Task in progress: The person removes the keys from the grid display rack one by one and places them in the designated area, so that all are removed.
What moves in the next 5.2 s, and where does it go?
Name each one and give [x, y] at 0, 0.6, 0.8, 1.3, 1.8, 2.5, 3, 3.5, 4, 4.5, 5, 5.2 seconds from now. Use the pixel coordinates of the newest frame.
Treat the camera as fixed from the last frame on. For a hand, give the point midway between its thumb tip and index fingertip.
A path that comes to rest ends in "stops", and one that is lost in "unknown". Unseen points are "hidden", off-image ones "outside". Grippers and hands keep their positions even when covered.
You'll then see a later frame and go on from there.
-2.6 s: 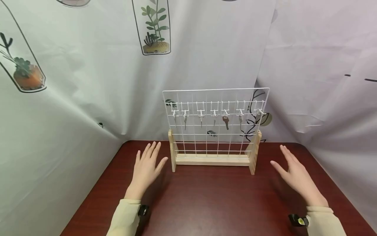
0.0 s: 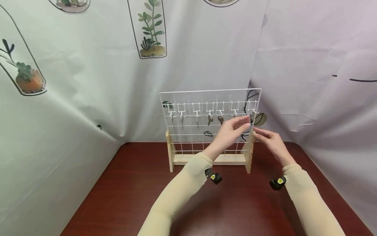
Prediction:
silver key with ring: [252, 120] [252, 119] [252, 120] [253, 120] [253, 122] [249, 122] [252, 122] [251, 124] [246, 134] [238, 155] [234, 179] [233, 184]
left hand: [249, 120] [253, 115] [252, 117] [254, 116] [253, 118] [248, 117] [251, 117] [252, 118] [246, 130] [235, 154] [232, 180] [231, 185]

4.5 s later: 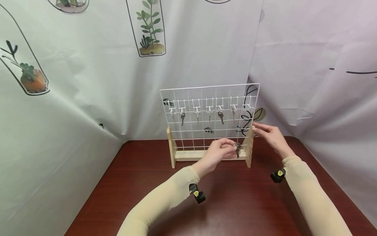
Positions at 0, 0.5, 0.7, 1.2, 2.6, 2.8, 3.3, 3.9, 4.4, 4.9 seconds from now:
silver key with ring: [238, 150] [235, 173] [234, 179] [233, 184] [230, 190] [230, 190] [230, 190] [231, 191] stops
left hand: [235, 148] [232, 174] [231, 179] [231, 184] [228, 189] [228, 188] [228, 188] [228, 189] [230, 193] [232, 192]

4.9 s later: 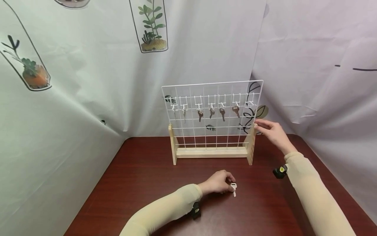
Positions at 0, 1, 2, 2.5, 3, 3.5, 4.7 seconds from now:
left hand: [233, 190] [230, 158] [232, 120] [235, 112] [240, 111] [242, 110] [233, 113]

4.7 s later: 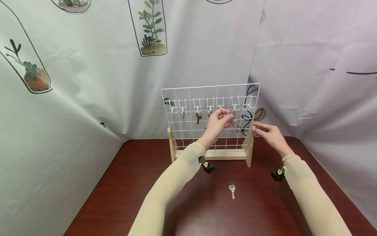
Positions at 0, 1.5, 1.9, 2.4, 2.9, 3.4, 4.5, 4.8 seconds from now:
silver key with ring: [234, 116] [237, 119] [233, 126] [224, 146] [222, 167] [224, 178] [227, 188] [226, 188]
left hand: [231, 115] [236, 114] [232, 122] [223, 142] [221, 164] [222, 176] [226, 188] [226, 189]

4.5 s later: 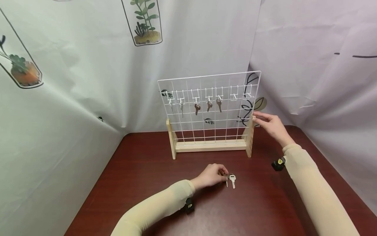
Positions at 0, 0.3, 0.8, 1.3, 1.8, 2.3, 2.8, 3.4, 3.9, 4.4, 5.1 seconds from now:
left hand: [226, 180] [226, 181] [226, 181] [226, 182] [226, 182] [225, 179] [216, 161] [211, 134] [214, 119] [217, 111] [219, 105]

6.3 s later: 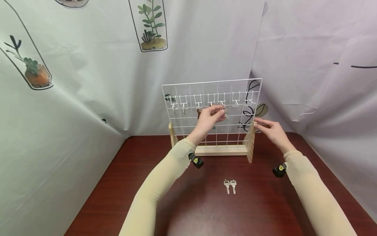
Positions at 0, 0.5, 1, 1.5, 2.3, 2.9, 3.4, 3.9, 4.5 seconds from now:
silver key with ring: [225, 113] [226, 113] [222, 122] [217, 139] [214, 161] [216, 173] [218, 180] [218, 183] [219, 184]
left hand: [223, 109] [224, 109] [220, 118] [215, 135] [214, 158] [214, 169] [217, 178] [216, 181] [218, 182]

